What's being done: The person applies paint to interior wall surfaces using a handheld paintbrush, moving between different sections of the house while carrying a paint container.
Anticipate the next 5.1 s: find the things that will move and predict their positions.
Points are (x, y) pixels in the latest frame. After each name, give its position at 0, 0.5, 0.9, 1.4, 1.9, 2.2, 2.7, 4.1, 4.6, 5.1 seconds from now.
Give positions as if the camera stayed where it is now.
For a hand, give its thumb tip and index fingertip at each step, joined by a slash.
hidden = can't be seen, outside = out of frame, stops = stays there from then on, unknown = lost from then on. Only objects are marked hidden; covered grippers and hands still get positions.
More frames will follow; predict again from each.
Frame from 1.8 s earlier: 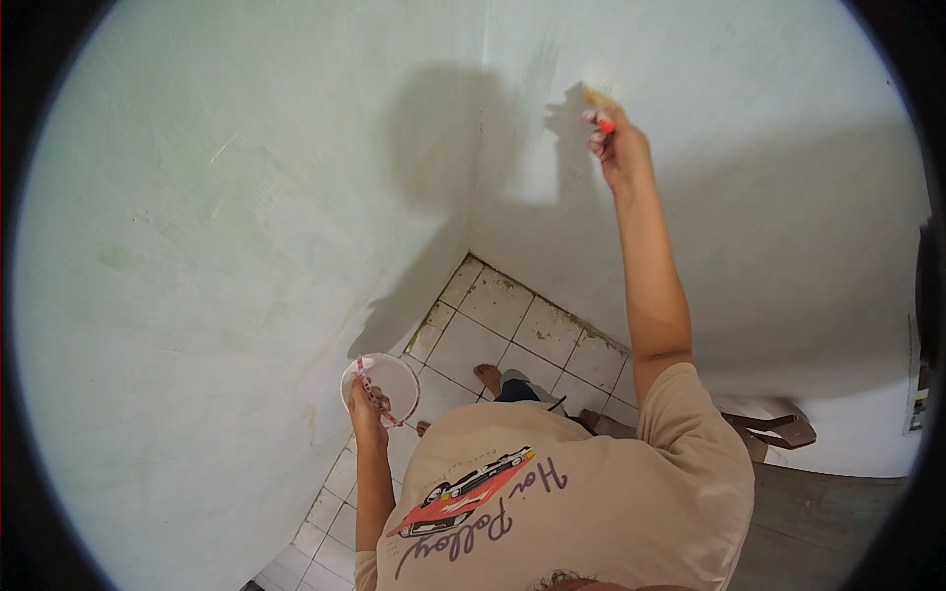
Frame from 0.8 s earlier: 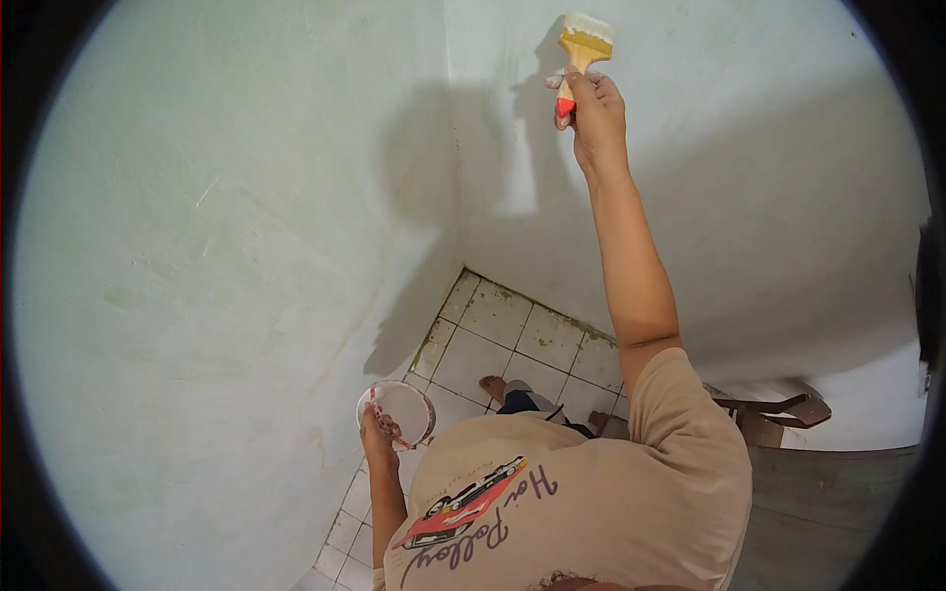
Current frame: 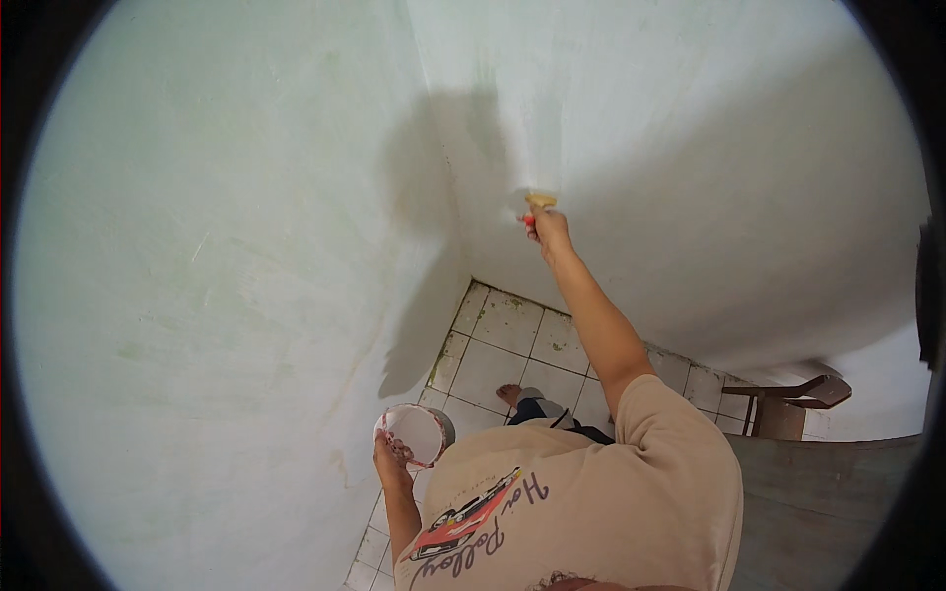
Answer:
yellow paintbrush: (540, 202) (552, 222) (558, 205) (612, 201) (702, 220) (652, 297) (636, 242) (470, 279) (439, 304) (420, 333)
small paint bucket: (414, 436) (410, 435) (412, 435) (409, 435) (411, 429) (412, 429) (416, 431) (427, 459) (429, 460) (456, 488)
left hand: (377, 431)/(391, 435) (373, 428)/(387, 434) (375, 429)/(387, 435) (373, 424)/(385, 432) (372, 419)/(384, 427) (375, 416)/(385, 423) (382, 424)/(394, 427) (394, 478)/(405, 476) (408, 479)/(415, 475) (434, 507)/(443, 500)
right hand: (532, 206)/(527, 216) (542, 223)/(538, 233) (546, 215)/(545, 226) (609, 208)/(603, 222) (689, 241)/(680, 245) (650, 304)/(642, 313) (644, 267)/(630, 271) (483, 277)/(489, 283) (451, 295)/(462, 299) (427, 323)/(438, 323)

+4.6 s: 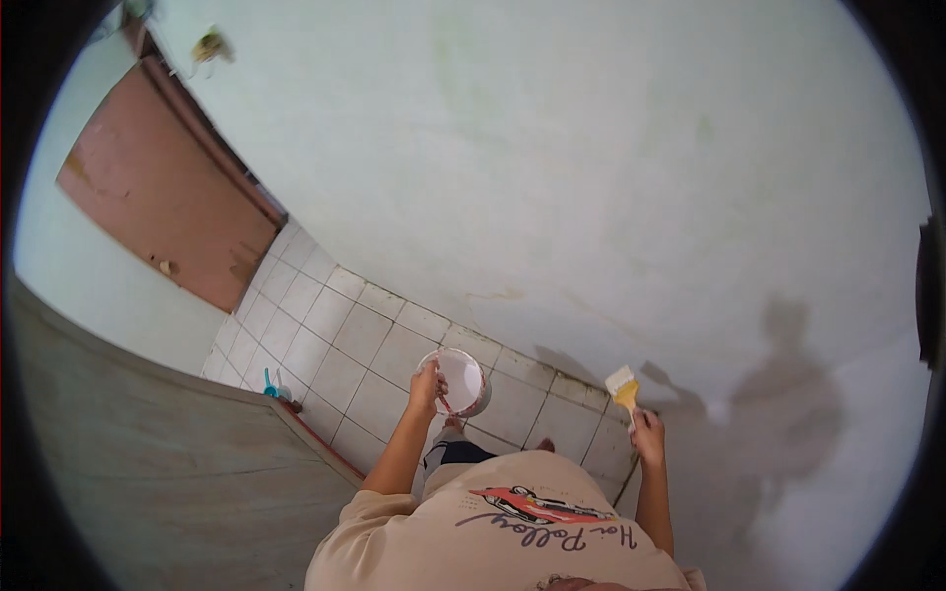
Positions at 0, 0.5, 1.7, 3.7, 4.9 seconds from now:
yellow paintbrush: (627, 396) (599, 370) (537, 340) (560, 314) (569, 308)
small paint bucket: (455, 383) (434, 397) hidden hidden hidden
left hand: (435, 360)/(439, 367) (415, 375)/(422, 383) (392, 338)/(397, 341) (445, 274)/(448, 281) (450, 264)/(453, 273)
right hand: (637, 409)/(631, 422) (610, 377)/(610, 390) (537, 355)/(542, 365) (552, 330)/(556, 339) (560, 320)/(564, 329)

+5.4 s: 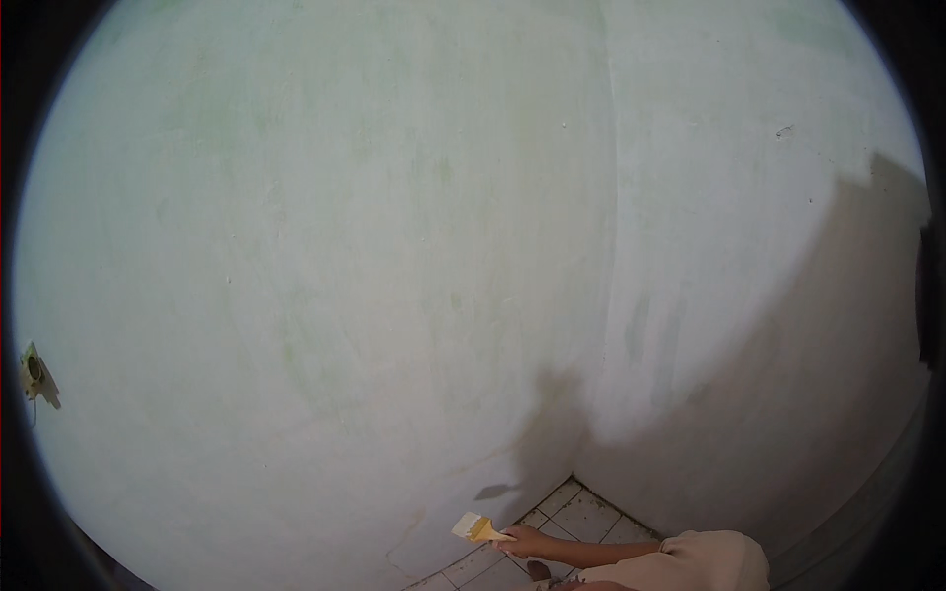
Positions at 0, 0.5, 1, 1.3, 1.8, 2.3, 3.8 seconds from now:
yellow paintbrush: (483, 532) (470, 533) (456, 543) (436, 554) (415, 570) outside outside
right hand: (492, 544)/(501, 547) (477, 546)/(489, 550) (468, 554)/(475, 556) (451, 564)/(460, 566) (431, 578)/(441, 579) outside outside

